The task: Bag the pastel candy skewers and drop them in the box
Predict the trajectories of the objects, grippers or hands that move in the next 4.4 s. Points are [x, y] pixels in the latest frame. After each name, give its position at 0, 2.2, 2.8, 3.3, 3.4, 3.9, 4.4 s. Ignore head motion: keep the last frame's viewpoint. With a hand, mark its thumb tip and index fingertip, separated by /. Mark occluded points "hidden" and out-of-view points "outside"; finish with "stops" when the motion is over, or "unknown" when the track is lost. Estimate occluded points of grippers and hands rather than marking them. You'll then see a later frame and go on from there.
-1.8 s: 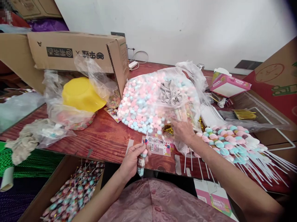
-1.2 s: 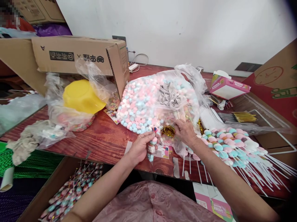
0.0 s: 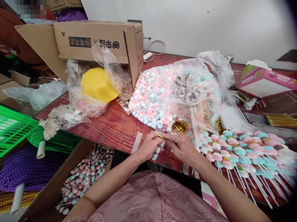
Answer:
bagged pastel candy skewer: [158, 150] hidden [170, 151] [163, 147] [160, 148] hidden hidden
clear printed candy bag: [162, 143] [162, 143] [162, 143] [162, 143] [162, 143] [162, 143] [182, 141]
gold twist tie: [160, 136] hidden hidden [168, 139] [166, 146] hidden hidden
left hand: [165, 140]/[164, 142] [181, 184]/[176, 188] [168, 143]/[175, 141] [171, 154]/[171, 149] [160, 149]/[166, 148] [95, 173]/[100, 165] [165, 143]/[167, 145]
right hand: [167, 140]/[156, 136] [173, 149]/[175, 158] [175, 147]/[169, 145] [170, 143]/[169, 146] [164, 149]/[168, 152] [162, 162]/[163, 168] [209, 169]/[203, 167]

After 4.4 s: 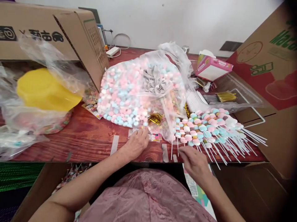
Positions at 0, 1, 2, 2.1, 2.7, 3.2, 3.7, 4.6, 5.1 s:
pastel candy skewer: [178, 129] hidden hidden [161, 141] [152, 143] [149, 146] [148, 147] [148, 146] [147, 151]
clear printed candy bag: [149, 136] [150, 135] [139, 138] [138, 138] [139, 146] [146, 153] [149, 159] [144, 152] [145, 165]
left hand: [143, 140]/[146, 141] [140, 139]/[139, 144] [141, 142]/[138, 144] [141, 142]/[138, 144] [147, 153]/[145, 142] [156, 156]/[150, 148] [161, 160]/[155, 152] [156, 155]/[149, 146] [161, 167]/[157, 157]

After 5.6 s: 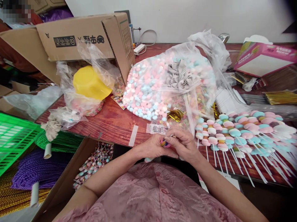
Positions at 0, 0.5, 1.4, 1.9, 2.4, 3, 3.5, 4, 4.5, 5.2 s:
pastel candy skewer: [162, 144] [154, 149] [152, 150] [151, 165] [158, 156] [166, 146] [145, 139] [142, 138] [154, 138] [159, 141]
clear printed candy bag: [163, 144] [156, 148] [152, 150] [151, 165] [159, 156] [168, 145] [145, 139] [142, 138] [154, 138] [159, 141]
gold twist tie: hidden hidden hidden hidden hidden hidden [172, 111] [172, 93] [164, 128] [179, 131]
left hand: [178, 157]/[174, 152] [165, 139]/[163, 148] [163, 138]/[159, 147] [162, 165]/[157, 166] [158, 157]/[153, 160] [165, 147]/[165, 152] [154, 129]/[152, 134] [148, 126]/[148, 132] [165, 127]/[162, 132] [168, 131]/[166, 133]
right hand: [167, 137]/[166, 143] [169, 129]/[169, 133] [163, 134]/[161, 140] [173, 153]/[164, 150] [165, 149]/[157, 150] [183, 147]/[177, 146] [175, 107]/[173, 111] [174, 94]/[173, 98] [164, 130]/[166, 125] [184, 139]/[180, 140]

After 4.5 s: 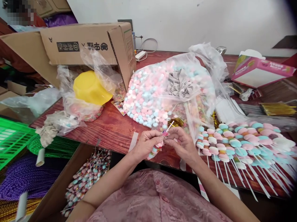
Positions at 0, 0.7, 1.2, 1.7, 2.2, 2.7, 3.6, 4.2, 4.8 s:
pastel candy skewer: [155, 148] [160, 151] [158, 156] [159, 157] [155, 171] [152, 176] [182, 162] [157, 152] hidden
clear printed candy bag: [155, 148] [160, 151] [158, 156] [159, 157] [155, 171] [152, 176] [182, 162] [157, 152] hidden
gold twist tie: [165, 137] [181, 142] [159, 143] [163, 145] [170, 160] [171, 188] [169, 136] [162, 147] hidden
left hand: [167, 137]/[164, 142] [170, 141]/[168, 143] [163, 149]/[162, 153] [167, 147]/[164, 153] [174, 171]/[168, 171] [173, 194]/[170, 185] [166, 135]/[167, 124] [160, 157]/[162, 151] [142, 154]/[143, 152]
right hand: [165, 140]/[167, 134] [185, 149]/[182, 151] [165, 148]/[160, 143] [170, 152]/[168, 149] [176, 166]/[173, 171] [178, 187]/[167, 189] [172, 145]/[171, 150] [163, 151]/[164, 154] [168, 156]/[166, 161]

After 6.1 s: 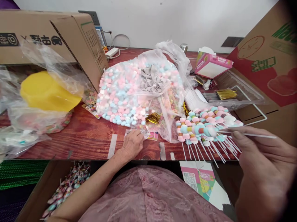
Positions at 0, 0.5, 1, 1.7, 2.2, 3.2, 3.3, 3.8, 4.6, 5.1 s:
pastel candy skewer: [200, 130] [181, 147] [178, 146] [181, 146] [160, 137] [151, 140] [151, 141] [144, 149] [140, 157] [134, 145]
clear printed candy bag: [146, 134] [144, 135] [143, 135] [145, 136] [140, 134] [143, 141] [145, 141] [145, 149] [141, 155] [132, 144]
left hand: [142, 137]/[141, 141] [139, 139]/[141, 142] [141, 139]/[141, 140] [142, 139]/[137, 138] [141, 138]/[137, 138] [148, 146]/[146, 143] [151, 147]/[146, 146] [159, 154]/[156, 141] [146, 145]/[147, 148] [139, 129]/[139, 135]
right hand: [231, 135]/[232, 129] [190, 143]/[189, 147] [191, 140]/[190, 143] [205, 142]/[205, 140] [184, 139]/[182, 137] [172, 138]/[171, 136] [170, 137]/[168, 136] [147, 141]/[147, 144] [151, 132]/[150, 134] [146, 134]/[145, 124]

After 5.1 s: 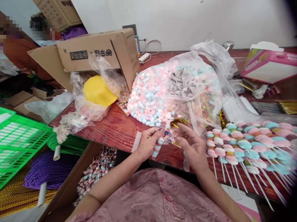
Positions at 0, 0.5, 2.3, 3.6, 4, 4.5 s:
pastel candy skewer: [158, 146] [161, 149] [153, 166] [145, 152] [149, 151] [159, 152]
clear printed candy bag: [159, 144] [161, 147] [153, 166] [145, 152] [149, 151] [159, 152]
gold twist tie: hidden hidden hidden [174, 120] [183, 117] [177, 121]
left hand: [165, 131]/[164, 137] [165, 136]/[167, 142] [164, 159]/[162, 167] [152, 140]/[152, 143] [155, 138]/[155, 141] [165, 139]/[166, 138]
right hand: [172, 137]/[172, 127] [167, 138]/[165, 138] [172, 159]/[164, 158] [176, 116]/[174, 119] [188, 113]/[186, 114] [188, 122]/[187, 123]

